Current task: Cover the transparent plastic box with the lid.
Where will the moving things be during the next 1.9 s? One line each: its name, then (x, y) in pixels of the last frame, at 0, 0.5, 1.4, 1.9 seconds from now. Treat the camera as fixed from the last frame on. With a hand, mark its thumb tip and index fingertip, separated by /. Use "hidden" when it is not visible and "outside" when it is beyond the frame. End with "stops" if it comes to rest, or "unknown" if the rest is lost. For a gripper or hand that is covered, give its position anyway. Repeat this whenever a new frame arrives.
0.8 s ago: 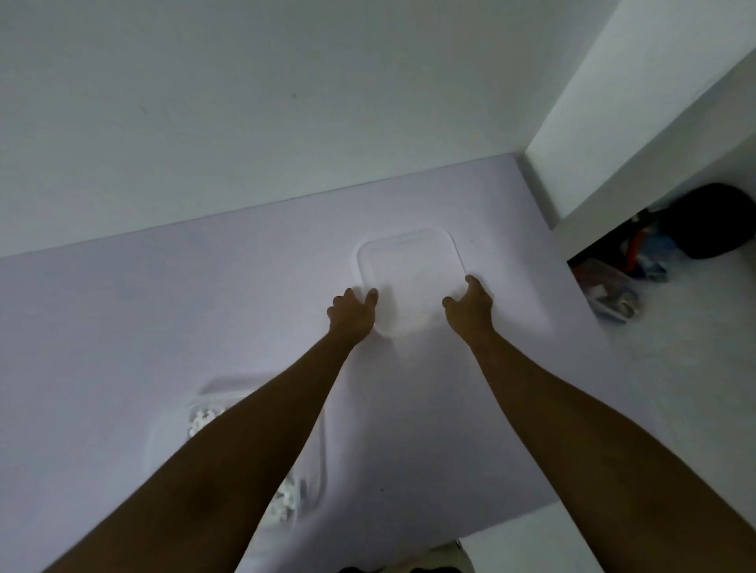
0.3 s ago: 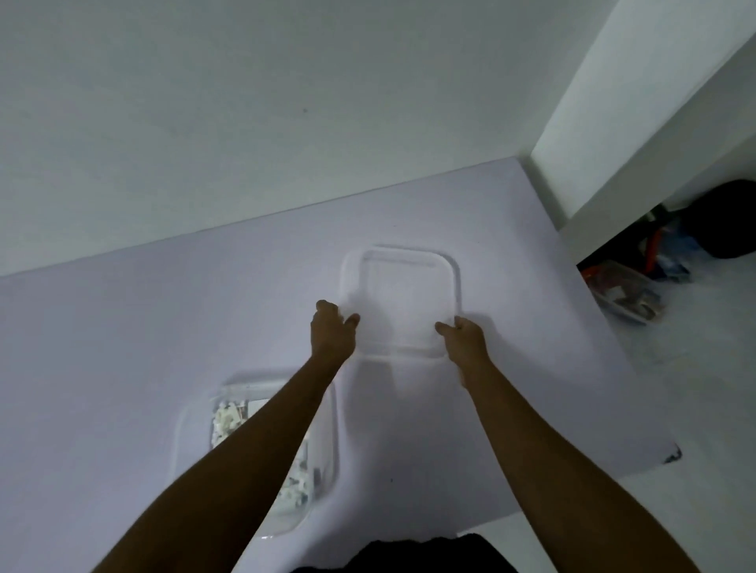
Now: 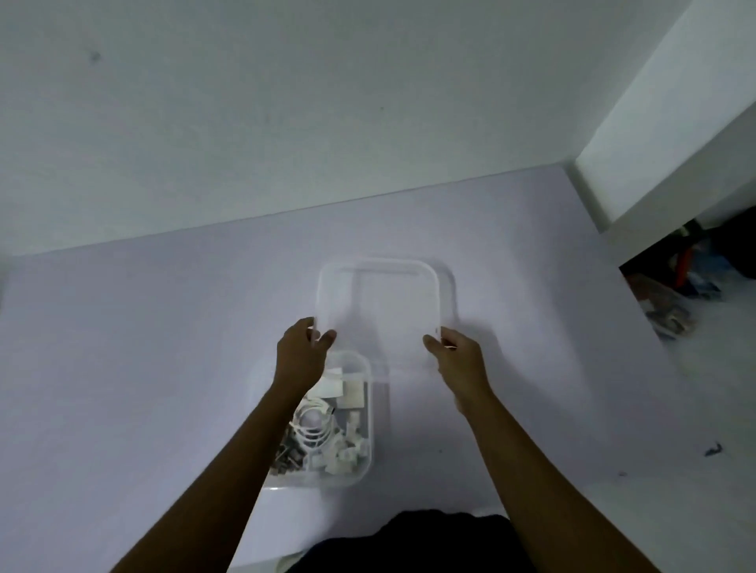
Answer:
transparent plastic lid: (378, 317) (304, 414) (329, 393) (364, 305)
transparent plastic box with cables and small parts: (317, 422) (317, 422) (337, 395) (367, 308)
left hand: (331, 330)/(315, 324) (251, 430)/(243, 419) (286, 408)/(271, 403) (326, 321)/(313, 326)
right hand: (425, 338)/(433, 335) (346, 434)/(372, 417) (366, 416)/(384, 402) (408, 309)/(416, 303)

